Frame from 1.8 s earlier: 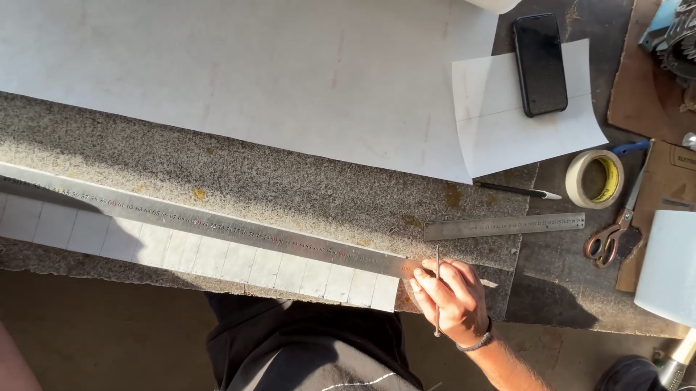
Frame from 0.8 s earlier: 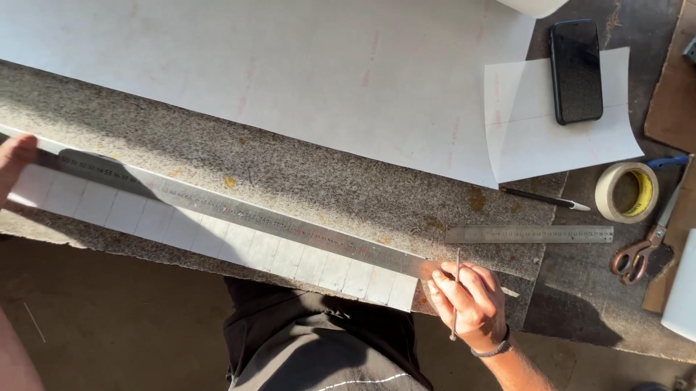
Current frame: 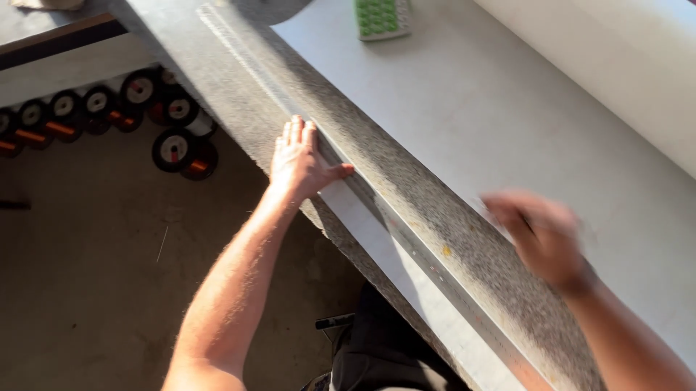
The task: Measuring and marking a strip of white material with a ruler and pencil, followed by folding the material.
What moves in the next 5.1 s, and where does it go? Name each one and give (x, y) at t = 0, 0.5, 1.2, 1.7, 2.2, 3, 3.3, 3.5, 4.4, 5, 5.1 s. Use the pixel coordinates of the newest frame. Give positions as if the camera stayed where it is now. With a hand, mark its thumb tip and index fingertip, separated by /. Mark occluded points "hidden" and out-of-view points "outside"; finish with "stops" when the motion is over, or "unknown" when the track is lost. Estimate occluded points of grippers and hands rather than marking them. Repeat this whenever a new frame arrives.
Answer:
long white paper strip: (405, 274) (382, 254) (385, 256) (399, 276) (409, 280) (404, 277) (406, 280) (409, 280) (396, 261) (409, 272) (411, 270)
long steel ruler: (364, 195) (352, 182) (349, 181) (359, 188) (365, 192) (370, 201) (367, 205) (367, 199) (379, 197) (416, 225) (429, 235)
thin metal scribing nail: (527, 222) (342, 91) (335, 98) (387, 144) (396, 158) (424, 191) (472, 239) (471, 238) (520, 301) (548, 323) (549, 323)
left hand: (355, 168)/(309, 120) (354, 167)/(312, 123) (354, 168)/(311, 123) (356, 167)/(312, 122) (359, 174)/(321, 126) (417, 246)/(381, 202) (419, 246)/(382, 201) (419, 248)/(383, 205) (470, 345)/(476, 313) outside/(528, 380) outside
right hand: (497, 217)/(488, 204) (321, 101)/(330, 101) (316, 111)/(324, 110) (361, 159)/(368, 158) (371, 172)/(376, 170) (395, 204)/(403, 202) (438, 251)/(445, 247) (438, 248)/(446, 244) (486, 300)/(491, 299) (507, 326)/(515, 322) (506, 326)/(517, 322)

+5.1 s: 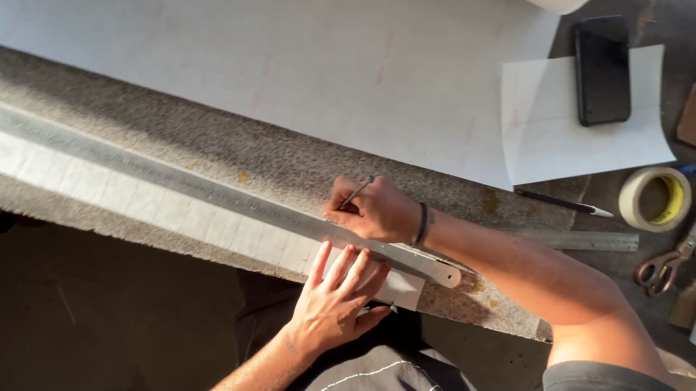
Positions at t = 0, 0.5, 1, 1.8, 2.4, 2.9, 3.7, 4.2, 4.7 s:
long white paper strip: (196, 220) (219, 223) (233, 227) (196, 220) (271, 253) (369, 294) (481, 266) (469, 260) (467, 260)
long steel ruler: (169, 177) (202, 188) (217, 197) (183, 183) (175, 138) stops
thin metal scribing nail: (352, 195) (415, 221) (472, 247) (420, 258) (499, 205) (479, 205) stops
left hand: (388, 307)/(386, 265) (390, 296)/(390, 263) (392, 295)/(390, 263) (341, 298)/(351, 274) (240, 287)/(256, 265) (219, 305)/(231, 303) (302, 299)/(300, 282) (302, 302)/(299, 291) (301, 304)/(297, 306)
right hand: (329, 217)/(334, 208) (388, 236)/(392, 233) (438, 259)/(442, 255) (399, 264)/(407, 246) (482, 209)/(479, 196) (445, 298)/(419, 292) (326, 287)/(319, 280) (315, 288)/(309, 288) (303, 299)/(308, 296)

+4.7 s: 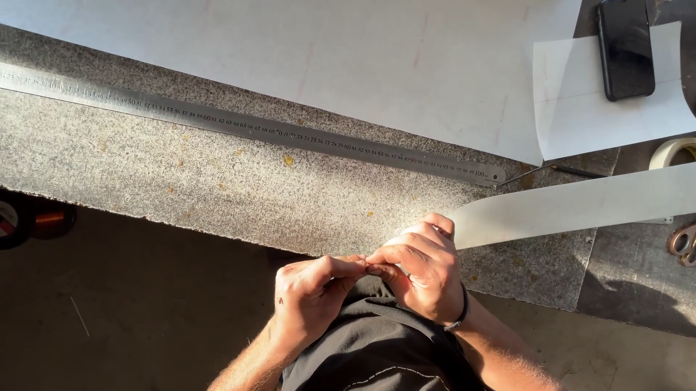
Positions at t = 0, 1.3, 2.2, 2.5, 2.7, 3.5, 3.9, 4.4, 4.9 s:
long white paper strip: (533, 213) (531, 227) (516, 231) (512, 231) (508, 230) (514, 228) (518, 232) (513, 231) (502, 235)
left hand: (363, 271)/(360, 273) (351, 261)/(344, 255) (353, 267)/(352, 259) (349, 265)/(349, 263) (344, 261)/(347, 264) (380, 257)/(372, 254) (369, 252)/(360, 255) (377, 249)/(372, 262) (380, 253)/(381, 239)
right hand: (374, 260)/(372, 261) (376, 254)/(390, 251) (356, 259)/(364, 256) (356, 257)/(362, 261) (354, 254)/(362, 260) (384, 254)/(384, 250) (383, 257)/(399, 248) (397, 250)/(400, 250) (396, 253)/(403, 242)

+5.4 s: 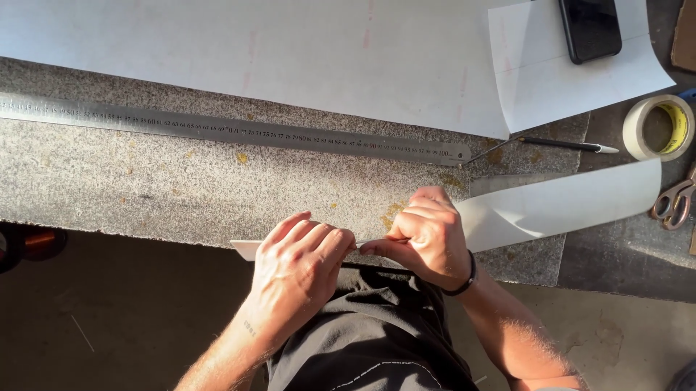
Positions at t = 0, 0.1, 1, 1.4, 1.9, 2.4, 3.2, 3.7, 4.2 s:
long white paper strip: (468, 225) (464, 224) (421, 237) (414, 235) (390, 239) (377, 249) (376, 247) (358, 234) (318, 234)
left hand: (345, 242)/(343, 242) (339, 238)/(336, 239) (346, 235)/(355, 244) (370, 245)/(370, 225) (351, 241)/(359, 240) (364, 239)/(362, 236) (372, 239)/(368, 231) (353, 226)/(348, 226) (379, 231)/(379, 230)
right hand: (361, 242)/(390, 243) (363, 240)/(384, 233) (372, 244)/(413, 246) (382, 235)/(387, 232) (375, 241)/(403, 239) (377, 237)/(385, 230) (384, 234)/(390, 227) (391, 232)/(397, 211) (396, 232)/(426, 238)

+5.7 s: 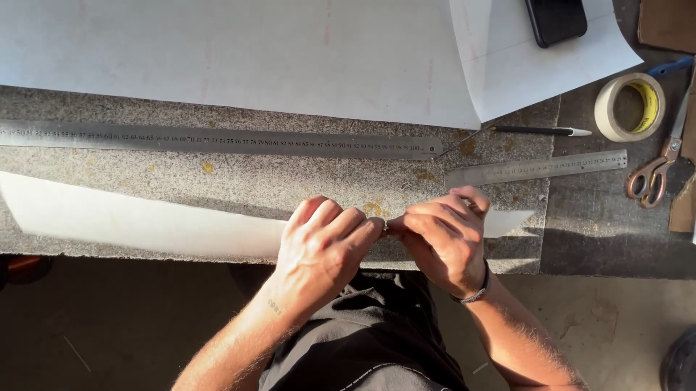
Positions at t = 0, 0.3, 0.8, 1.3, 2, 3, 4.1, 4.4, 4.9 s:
long white paper strip: (261, 235) (240, 215) (223, 204) (207, 219) (199, 209) (184, 217) (187, 215) (176, 212) (166, 217)
left hand: (374, 227)/(370, 227) (374, 227)/(372, 231) (356, 220)/(355, 219) (369, 219)/(362, 225) (377, 224)/(374, 225) (346, 221)/(346, 219) (350, 222)/(346, 225) (384, 225)/(379, 230) (383, 231)/(380, 230)
right hand: (390, 221)/(399, 227) (387, 229)/(403, 228) (388, 221)/(389, 206) (381, 224)/(387, 221) (380, 224)/(394, 219) (397, 218)/(400, 218) (400, 220)/(403, 225) (399, 220)/(409, 232) (399, 230)/(428, 236)

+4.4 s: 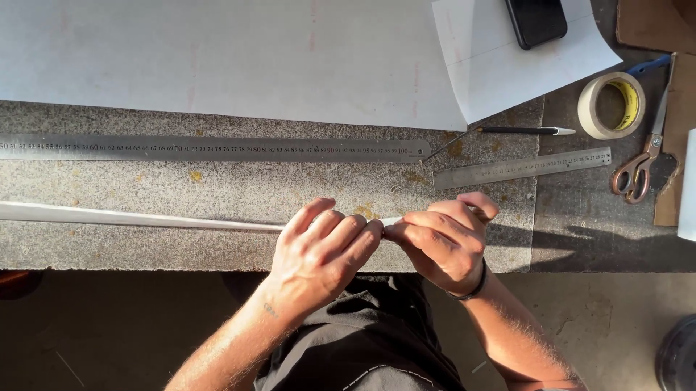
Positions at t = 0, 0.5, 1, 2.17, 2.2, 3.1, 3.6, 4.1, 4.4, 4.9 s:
long white paper strip: (163, 220) (152, 226) (160, 201) (308, 196) (321, 192) (386, 176) (424, 167) (429, 171) (393, 165) (375, 165)
left hand: (373, 228)/(369, 233) (372, 233)/(369, 233) (349, 224)/(348, 225) (221, 206)/(231, 195) (216, 206)/(225, 199) (271, 254)/(261, 201) (183, 279)/(213, 220) (265, 253)/(263, 236) (256, 256)/(250, 242) (258, 261)/(247, 252)
right hand: (389, 222)/(398, 234) (388, 232)/(418, 237) (401, 237)/(403, 238) (558, 223)/(585, 218) (566, 213)/(598, 210) unknown

